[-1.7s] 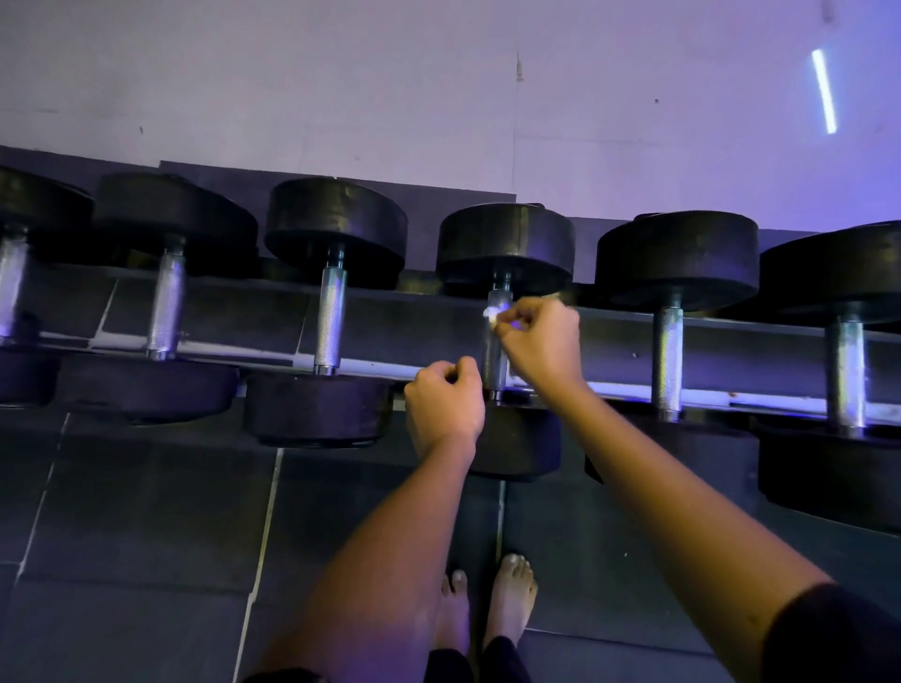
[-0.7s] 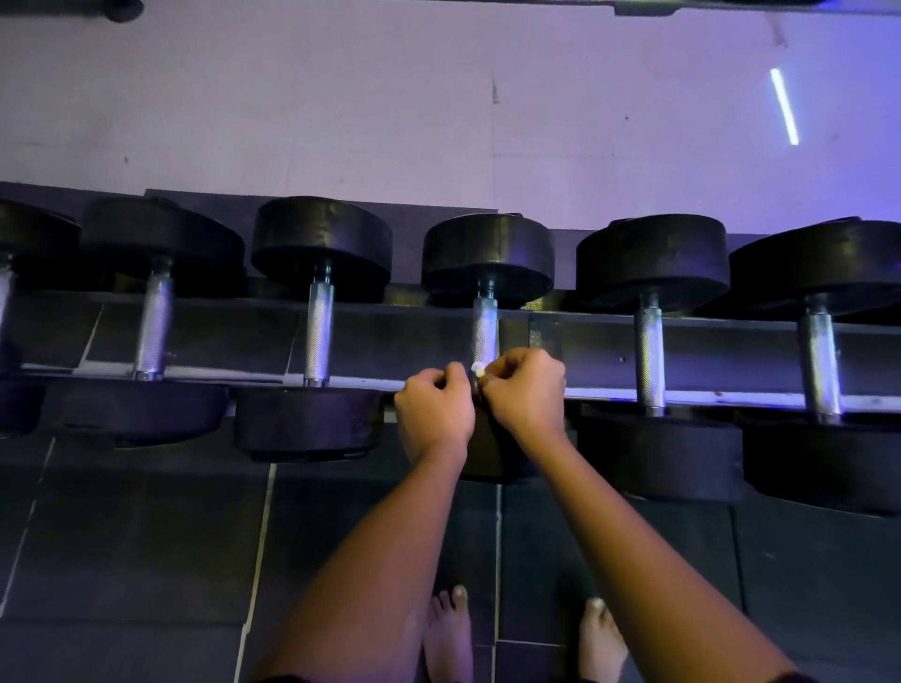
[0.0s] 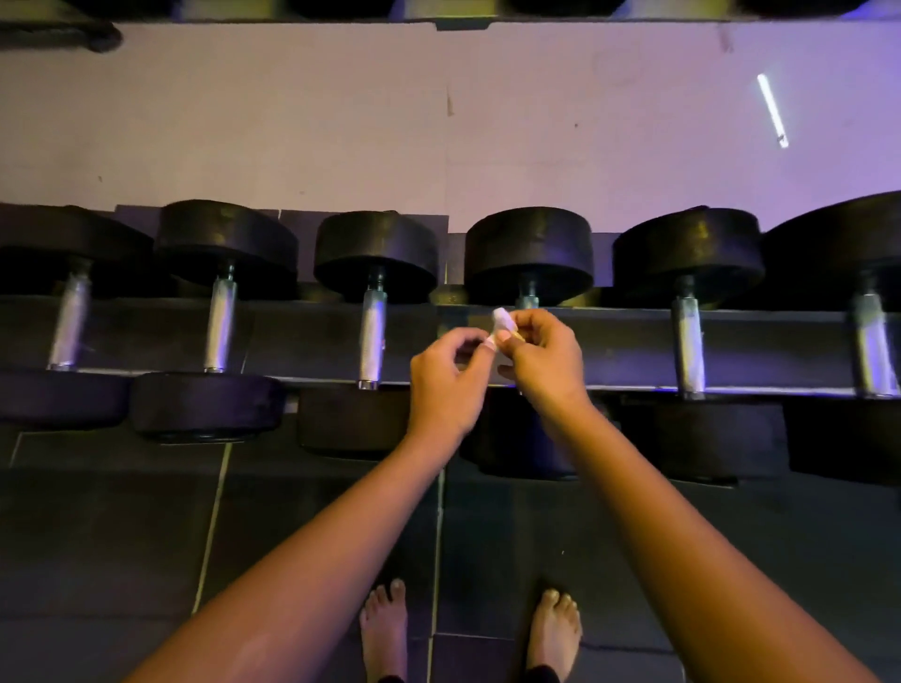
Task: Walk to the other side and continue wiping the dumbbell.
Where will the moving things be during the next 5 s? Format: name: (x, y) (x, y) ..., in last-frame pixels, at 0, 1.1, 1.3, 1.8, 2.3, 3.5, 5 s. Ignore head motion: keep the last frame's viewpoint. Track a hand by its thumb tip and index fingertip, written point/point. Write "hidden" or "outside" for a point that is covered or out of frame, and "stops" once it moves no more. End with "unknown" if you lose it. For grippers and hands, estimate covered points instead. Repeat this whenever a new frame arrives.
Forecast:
small crumpled white wipe: (501, 327) (550, 349) (552, 337) (547, 342) (542, 333) (522, 357) (528, 304)
left hand: (490, 340)/(494, 336) (543, 342)/(556, 333) (536, 337)/(550, 326) (540, 349)/(538, 348) (532, 340)/(535, 341) (514, 368)/(523, 379) (514, 366)/(522, 396)
right hand: (496, 327)/(494, 326) (582, 338)/(586, 339) (560, 343)/(554, 336) (557, 346)/(552, 343) (550, 338)/(540, 326) (534, 355)/(533, 352) (531, 296)/(533, 302)

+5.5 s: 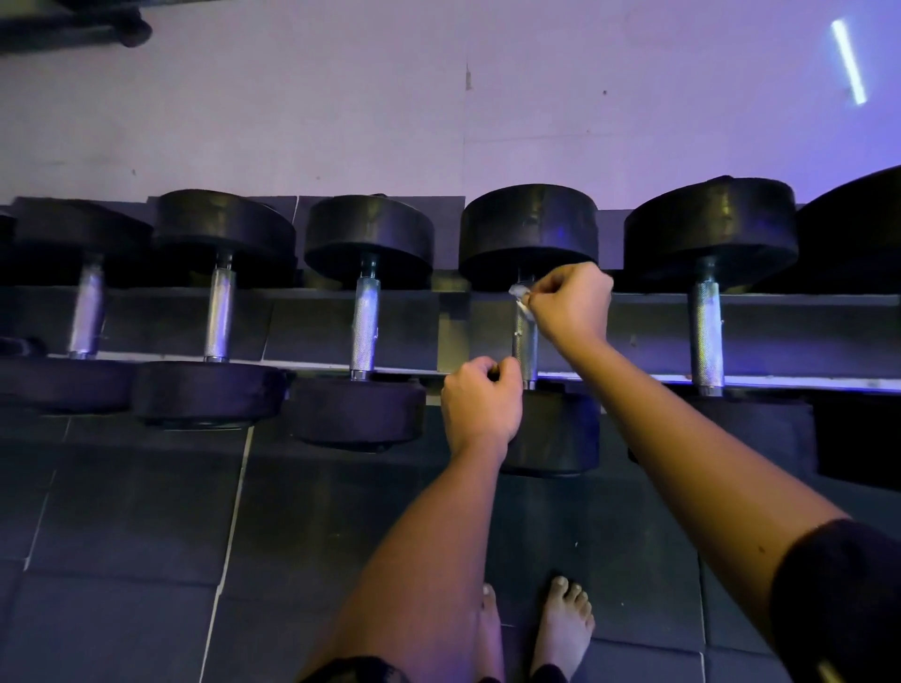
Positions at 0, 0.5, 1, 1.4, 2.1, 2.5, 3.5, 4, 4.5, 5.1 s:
small crumpled white wipe: (521, 297) (533, 314) (531, 362) (527, 336) (513, 356) (518, 352) (523, 287) (521, 287) (520, 349) (525, 331)
right hand: (533, 293)/(530, 297) (538, 319)/(538, 316) (537, 365)/(543, 361) (534, 339)/(535, 340) (528, 349)/(527, 353) (530, 350)/(535, 358) (525, 279)/(530, 279) (527, 279)/(528, 283) (530, 352)/(544, 359) (526, 332)/(534, 333)

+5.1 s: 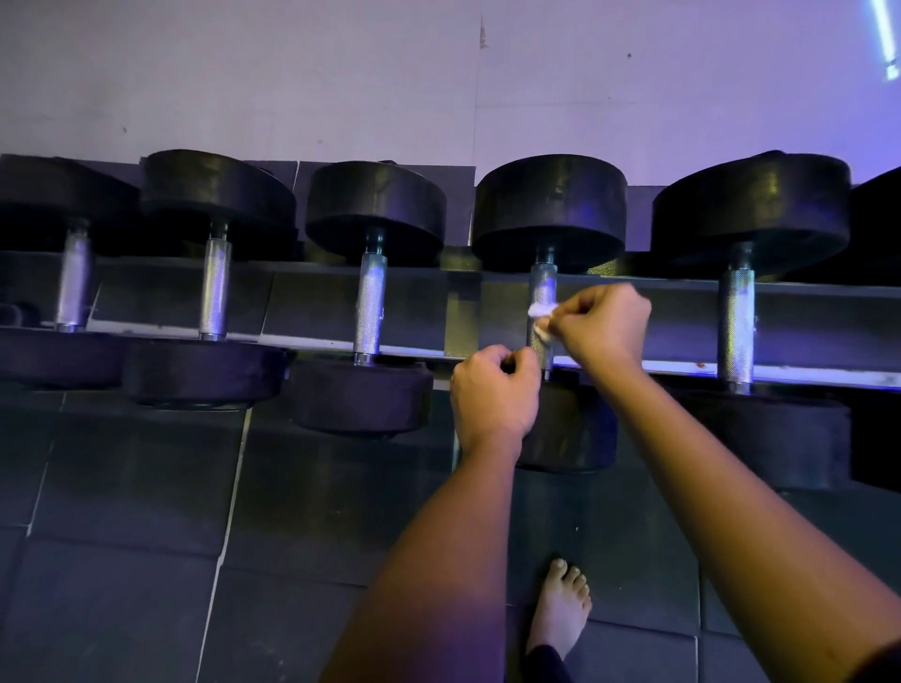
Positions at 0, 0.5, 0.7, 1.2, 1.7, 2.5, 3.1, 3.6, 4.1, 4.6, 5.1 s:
small crumpled white wipe: (542, 317) (549, 334) (554, 275) (552, 274) (535, 306) (543, 283) (549, 285) (544, 296) (540, 345) (540, 317) (540, 310)
left hand: (520, 348)/(528, 372) (520, 346)/(526, 371) (519, 347)/(527, 370) (518, 347)/(528, 374) (517, 348)/(525, 378) (519, 349)/(527, 381) (518, 347)/(528, 377) (518, 349)/(526, 383) (535, 346)/(526, 382) (525, 343)/(522, 393) (526, 341)/(528, 380)
right hand: (543, 318)/(551, 319) (548, 328)/(554, 329) (556, 277)/(560, 268) (550, 272)/(559, 263) (537, 302)/(542, 308) (563, 287)/(553, 292) (561, 288)/(555, 286) (562, 299)/(551, 302) (556, 352)/(550, 358) (551, 322)/(551, 326) (546, 311)/(551, 320)

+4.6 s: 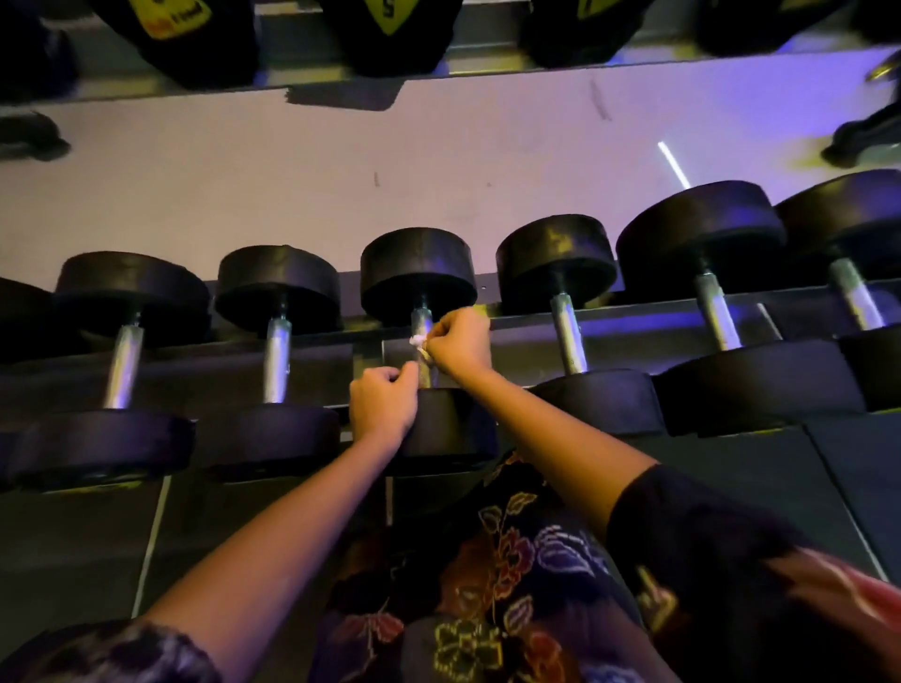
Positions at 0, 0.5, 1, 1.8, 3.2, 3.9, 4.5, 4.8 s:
small crumpled white wipe: (420, 344) (419, 338) (435, 368) (575, 344) (568, 301) (570, 328) (575, 341) (569, 300)
left hand: (408, 361)/(408, 399) (407, 359)/(415, 393) (422, 355)/(414, 380) (567, 344)/(575, 376) (585, 337)/(571, 369) (585, 336)/(581, 377) stops
right hand: (429, 346)/(430, 349) (424, 339)/(429, 345) (435, 368)/(446, 372) (588, 346)/(593, 354) (574, 296)/(572, 299) (586, 330)/(585, 337) (592, 349)/(589, 350) (575, 294)/(573, 293)

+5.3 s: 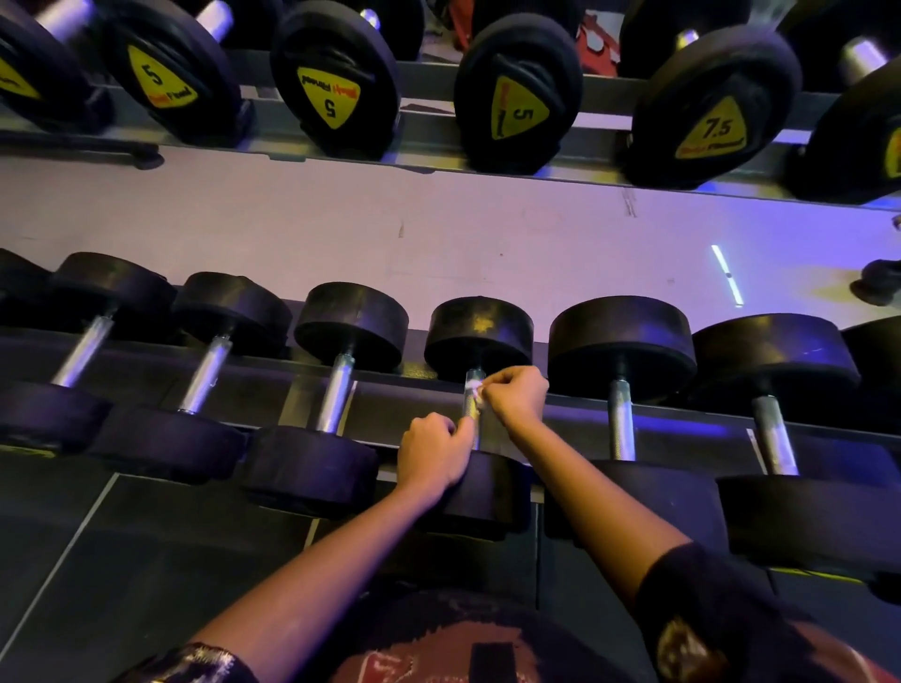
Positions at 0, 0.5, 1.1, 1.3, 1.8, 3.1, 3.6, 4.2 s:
small crumpled white wipe: (476, 390) (478, 407) (471, 403) (473, 405) (479, 423) (480, 389) (473, 409) (463, 395)
left hand: (466, 415)/(459, 452) (468, 416)/(457, 454) (469, 415)/(460, 452) (467, 417)/(456, 453) (470, 414)/(459, 451) (471, 416)/(458, 452) (471, 415)/(457, 453) (444, 410)/(453, 441)
right hand: (485, 389)/(481, 387) (491, 412)/(482, 410) (466, 404)/(477, 406) (478, 408)/(480, 405) (488, 426)/(486, 425) (483, 390)/(484, 387) (481, 415)/(480, 414) (477, 391)/(471, 391)

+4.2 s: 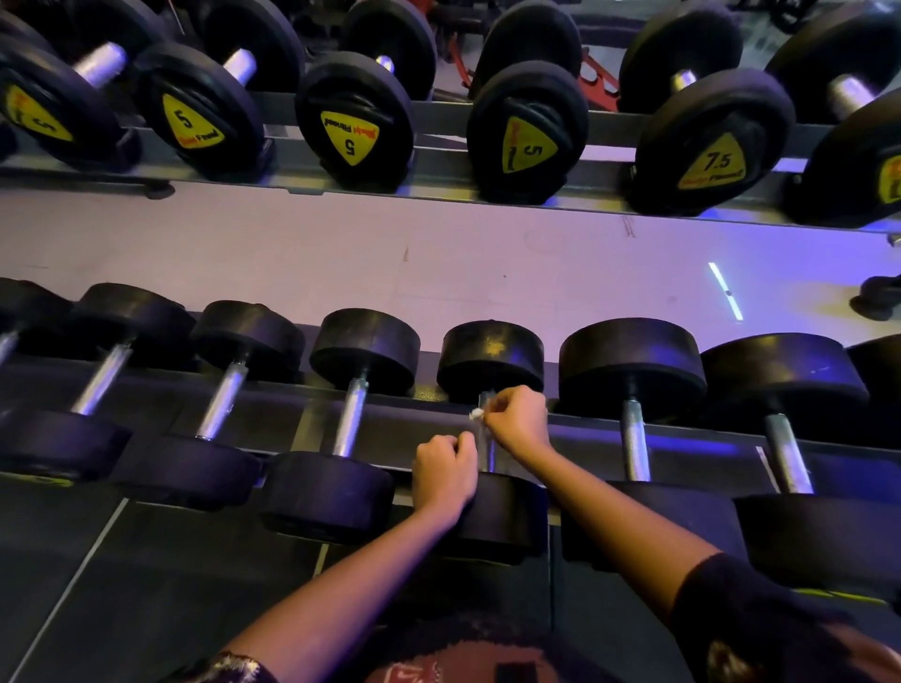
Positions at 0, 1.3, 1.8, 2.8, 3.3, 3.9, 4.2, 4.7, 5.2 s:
small crumpled white wipe: (477, 418) (489, 402) (489, 409) (487, 429) (505, 402) (492, 410) (493, 441) (493, 455) (494, 455)
right hand: (491, 414)/(486, 415) (497, 402)/(496, 399) (496, 408)/(494, 407) (488, 437)/(493, 435) (511, 410)/(509, 408) (501, 419)/(498, 421) (503, 449)/(504, 447) (498, 463)/(501, 461) (501, 461)/(501, 460)

